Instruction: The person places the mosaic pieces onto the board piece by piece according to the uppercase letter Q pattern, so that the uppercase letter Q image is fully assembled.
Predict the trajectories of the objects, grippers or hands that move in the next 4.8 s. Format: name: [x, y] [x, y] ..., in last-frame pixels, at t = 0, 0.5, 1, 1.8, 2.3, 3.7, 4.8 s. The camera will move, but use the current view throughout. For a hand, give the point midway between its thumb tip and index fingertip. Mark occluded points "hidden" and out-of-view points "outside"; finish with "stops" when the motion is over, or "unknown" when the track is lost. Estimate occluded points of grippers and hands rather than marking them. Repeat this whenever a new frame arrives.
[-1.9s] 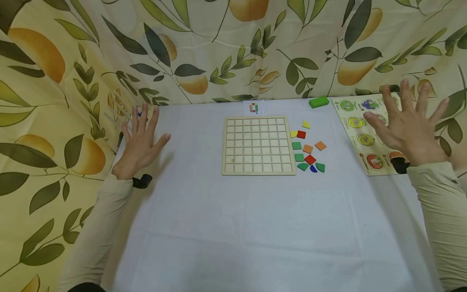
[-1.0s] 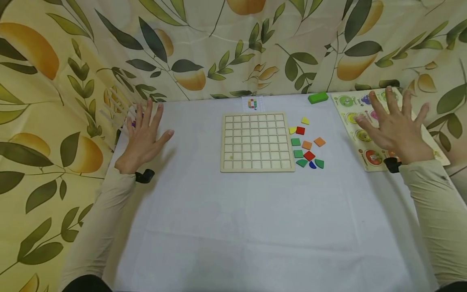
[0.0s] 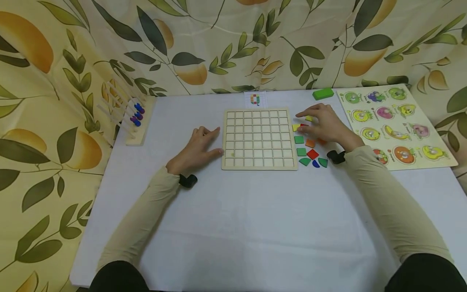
yellow mosaic piece: [296, 127] [296, 127] [298, 124] [292, 114] [281, 114] [250, 119] [249, 121]
right hand: [305, 124] [302, 128] [305, 124] [296, 113] [288, 114] [258, 119] [260, 119]

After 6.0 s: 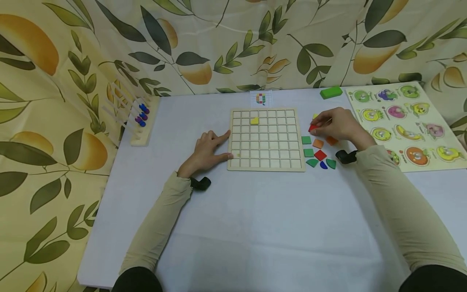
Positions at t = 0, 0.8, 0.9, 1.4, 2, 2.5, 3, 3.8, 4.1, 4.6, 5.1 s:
red square mosaic piece: [312, 127] [306, 121] [303, 121] [291, 119] [275, 118] [266, 118] [264, 120] stops
right hand: [320, 128] [313, 120] [311, 121] [298, 118] [285, 118] [274, 118] [274, 119] [273, 120] [273, 120] [265, 120] [267, 118]

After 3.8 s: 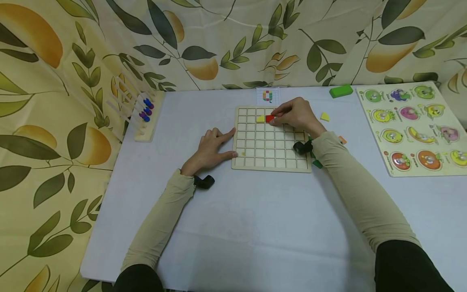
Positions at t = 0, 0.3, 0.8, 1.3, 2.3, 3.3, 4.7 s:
yellow mosaic piece: [325, 117] [325, 117] [325, 117] [325, 117] [326, 116] [325, 117] [291, 115]
right hand: [280, 118] [280, 119] [272, 118] [274, 116] [331, 114] [331, 117] [297, 117]

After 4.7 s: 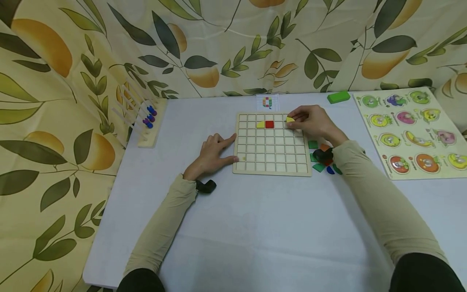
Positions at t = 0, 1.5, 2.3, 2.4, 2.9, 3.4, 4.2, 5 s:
yellow mosaic piece: [290, 120] [278, 124] stops
green square mosaic piece: [313, 144] [313, 144] [313, 144] [313, 144] [313, 144] [313, 144] [312, 138] [306, 125]
right hand: [296, 121] [286, 124] [290, 123] [294, 122] [314, 133] [318, 141] [320, 138] [313, 125]

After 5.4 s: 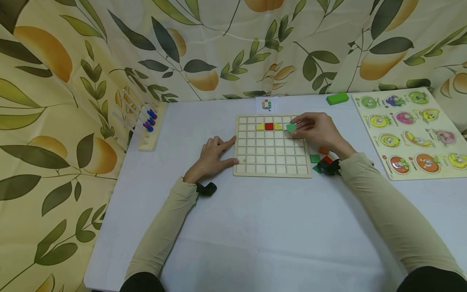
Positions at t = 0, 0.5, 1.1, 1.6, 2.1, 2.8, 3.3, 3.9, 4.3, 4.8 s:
green square mosaic piece: [291, 127] [280, 133] stops
right hand: [300, 129] [290, 134] [288, 135] [288, 135] [288, 134] [290, 132] [310, 128] [326, 143] [325, 152] [324, 154]

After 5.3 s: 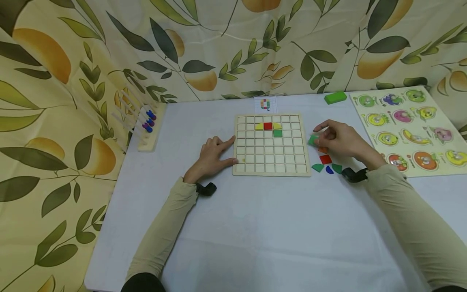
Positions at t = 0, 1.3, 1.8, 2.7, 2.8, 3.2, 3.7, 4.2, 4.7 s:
green square mosaic piece: [314, 140] [283, 138] [279, 140] stops
right hand: [322, 137] [292, 138] [288, 141] [288, 141] [287, 141] [289, 139] [317, 135] [329, 147] [327, 147]

